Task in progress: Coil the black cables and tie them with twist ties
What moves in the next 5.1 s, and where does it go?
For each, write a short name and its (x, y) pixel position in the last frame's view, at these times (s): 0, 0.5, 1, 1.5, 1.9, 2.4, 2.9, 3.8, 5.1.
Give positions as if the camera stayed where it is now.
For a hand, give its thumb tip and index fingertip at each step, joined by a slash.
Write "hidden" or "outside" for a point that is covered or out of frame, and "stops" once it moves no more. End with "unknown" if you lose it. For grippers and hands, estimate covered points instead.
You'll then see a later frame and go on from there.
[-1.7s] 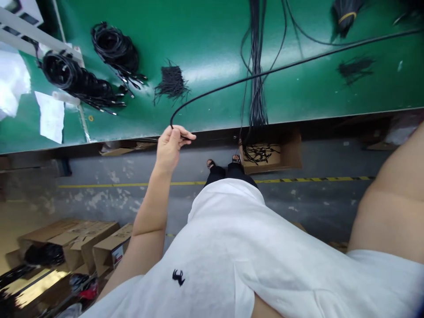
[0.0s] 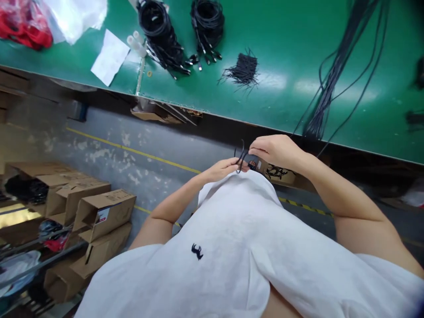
black cable: (242, 157) (246, 138) (227, 149) (250, 156) (213, 146) (244, 157) (202, 135) (204, 141) (167, 122)
left hand: (242, 165)/(247, 166) (224, 146)/(228, 157) (230, 140)/(236, 142) (246, 157)/(246, 169) (190, 130)/(205, 126) (248, 167)/(250, 174) (188, 124)/(198, 120) (218, 139)/(223, 132) (136, 101)/(136, 91)
right hand: (247, 154)/(249, 158) (275, 128)/(271, 135) unknown

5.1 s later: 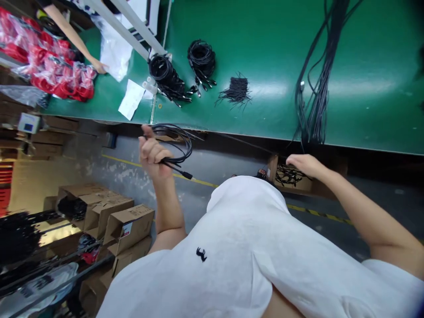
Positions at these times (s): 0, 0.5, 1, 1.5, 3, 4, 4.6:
black cable: (172, 146) (232, 170) (220, 165) (202, 155) (239, 175) (231, 157) (223, 169)
left hand: (147, 135)/(146, 128) (232, 170)/(241, 176) (201, 152)/(210, 156) (219, 155)/(224, 156) (232, 167)/(234, 176) (213, 148)/(220, 158) (209, 163)/(218, 170)
right hand: (284, 159)/(284, 165) (257, 150)/(254, 155) (275, 145)/(270, 146) (258, 180)/(261, 180) (240, 165)/(241, 168) (249, 139)/(243, 153) (222, 158)/(219, 152)

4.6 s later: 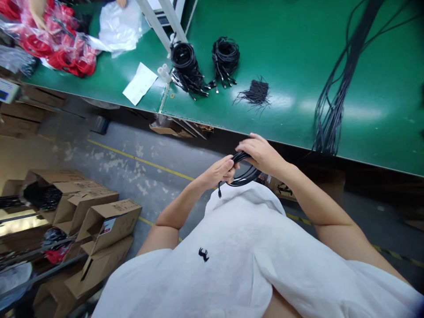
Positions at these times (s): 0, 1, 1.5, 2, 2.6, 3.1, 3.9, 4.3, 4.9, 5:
black cable: (242, 169) (215, 150) (224, 146) (225, 138) (229, 134) (226, 134) (222, 148) (227, 149) (227, 113) (234, 117)
black twist tie: hidden (268, 109) (273, 108) (291, 107) (237, 151) (229, 152) hidden hidden hidden hidden
left hand: (233, 160)/(237, 169) (218, 155)/(217, 166) (229, 153)/(233, 160) (231, 148)/(236, 150) (234, 145)/(234, 153) (227, 145)/(230, 147) (236, 146)/(235, 150) (240, 149)/(238, 150) (235, 134)/(235, 122) (235, 134)/(233, 126)
right hand: (241, 157)/(237, 152) (270, 115)/(267, 116) (273, 109)/(277, 112) (291, 106)/(290, 111) (230, 149)/(232, 150) (230, 151)/(231, 155) (235, 149)/(239, 152) (239, 147)/(242, 150) (237, 124)/(238, 130) (238, 128)/(239, 131)

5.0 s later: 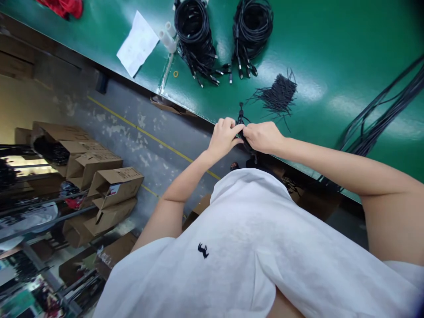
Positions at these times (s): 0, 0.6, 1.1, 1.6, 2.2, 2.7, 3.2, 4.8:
black cable: (243, 133) (247, 130) (260, 117) (253, 130) (275, 20) (252, 22) (261, 13) hidden
black cable: hidden hidden hidden hidden hidden hidden (303, 178) (280, 174)
left hand: (242, 140)/(242, 129) (247, 141)/(247, 132) (252, 143)/(249, 134) (254, 119)/(257, 124) (262, 51)/(266, 53) (233, 15)/(237, 24) (272, 121)/(269, 123) (224, 173)/(225, 179)
right hand: (246, 136)/(247, 136) (247, 140)/(246, 139) (252, 140)/(251, 141) (254, 120)/(255, 126) (274, 101)/(269, 108) (261, 163)/(259, 167) (290, 180)/(288, 187) unknown

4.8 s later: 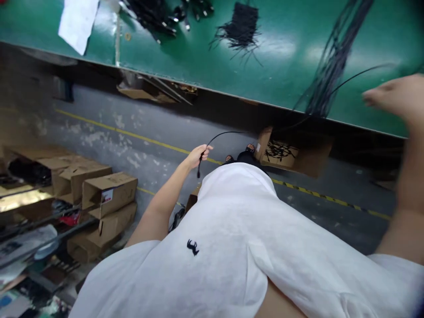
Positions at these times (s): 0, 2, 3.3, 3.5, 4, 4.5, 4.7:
black cable: (265, 131) (198, 141) (218, 140) (240, 154) (194, 134) (240, 156) (220, 147)
left hand: (208, 145)/(211, 151) (182, 124)/(193, 117) (227, 135)/(226, 144) (238, 152)/(238, 162) (183, 119)/(193, 120) (236, 156)/(239, 164) (196, 131)/(208, 136)

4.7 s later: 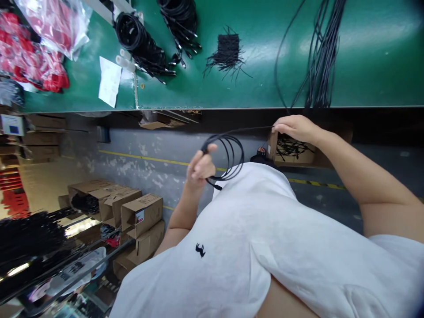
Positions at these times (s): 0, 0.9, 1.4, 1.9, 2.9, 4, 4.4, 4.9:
black cable: (224, 156) (238, 155) (200, 147) (235, 161) (237, 160) (232, 169) (230, 156) (205, 123)
left hand: (199, 147)/(209, 149) (226, 145)/(232, 154) (206, 142)/(209, 144) (217, 155)/(224, 163) (247, 169)/(249, 174) (217, 159)/(228, 167) (220, 161)/(228, 168) (199, 123)/(212, 134)
right hand: (277, 127)/(275, 133) (261, 130)/(259, 136) (269, 166)/(264, 165) (262, 133)/(261, 139) (247, 159)/(237, 154) (237, 155)/(236, 156) (242, 141)/(239, 138) (260, 93)/(259, 97)

